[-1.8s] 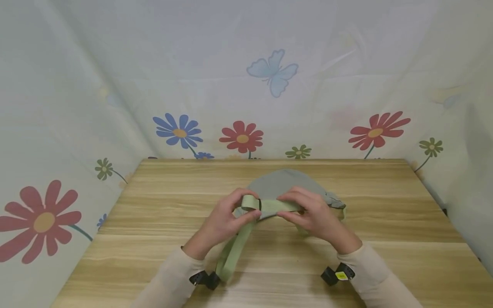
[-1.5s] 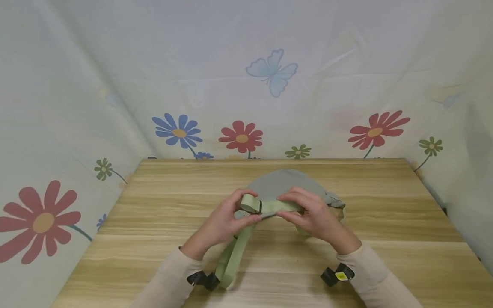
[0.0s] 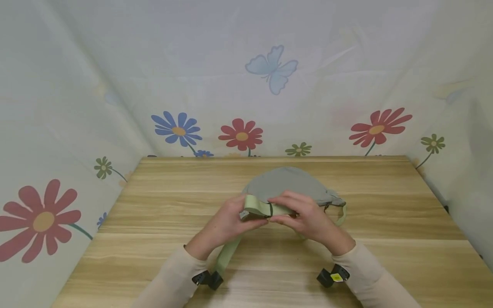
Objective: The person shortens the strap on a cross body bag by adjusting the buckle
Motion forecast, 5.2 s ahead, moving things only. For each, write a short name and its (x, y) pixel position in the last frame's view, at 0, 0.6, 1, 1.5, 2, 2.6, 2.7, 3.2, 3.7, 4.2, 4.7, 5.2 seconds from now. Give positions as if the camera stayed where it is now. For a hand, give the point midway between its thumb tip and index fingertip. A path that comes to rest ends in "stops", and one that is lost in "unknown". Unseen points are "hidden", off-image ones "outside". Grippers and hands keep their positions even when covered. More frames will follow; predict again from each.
left hand: (261, 214) (259, 218) (254, 215) (242, 217) (227, 220) (231, 217) (239, 217) (268, 207) (257, 206) stops
right hand: (264, 210) (265, 213) (271, 210) (278, 206) (280, 204) (277, 203) (273, 203) (265, 205) (271, 207) (273, 208) (271, 207) (268, 208)

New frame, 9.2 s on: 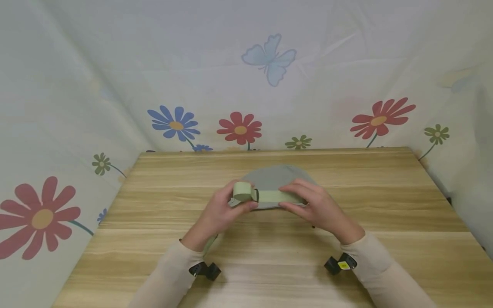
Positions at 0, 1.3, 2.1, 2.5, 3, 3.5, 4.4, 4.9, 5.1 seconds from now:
grey cross body bag with green strap: (276, 184) (272, 182) (269, 183) stops
left hand: (250, 196) (260, 206) (246, 206) (234, 206) (227, 208) (215, 207) (267, 201) (259, 200) (259, 201)
right hand: (274, 198) (265, 203) (271, 203) (274, 200) (272, 202) (280, 197) (270, 199) (278, 202) (278, 202)

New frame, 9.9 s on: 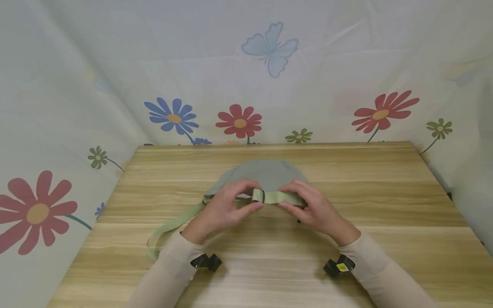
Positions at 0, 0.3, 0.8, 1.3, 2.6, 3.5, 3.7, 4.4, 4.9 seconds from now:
left hand: (258, 199) (257, 196) (258, 197) (263, 200) (263, 203) (262, 206) (263, 206) (253, 203) (242, 205)

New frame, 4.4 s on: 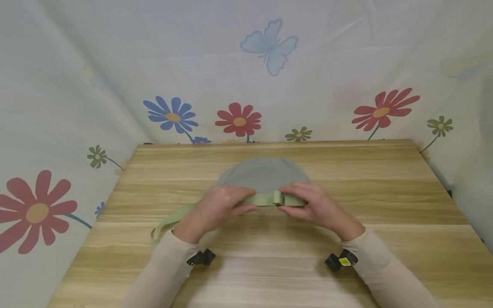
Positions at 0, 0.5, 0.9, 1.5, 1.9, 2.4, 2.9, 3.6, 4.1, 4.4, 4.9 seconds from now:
left hand: (253, 202) (242, 204) (231, 204) (259, 202) (260, 204) (244, 209) (230, 207) (220, 207) (215, 213) (216, 209) (216, 206)
right hand: (273, 201) (274, 200) (275, 201) (274, 198) (267, 203) (278, 201) (294, 195) (318, 193) (328, 190) stops

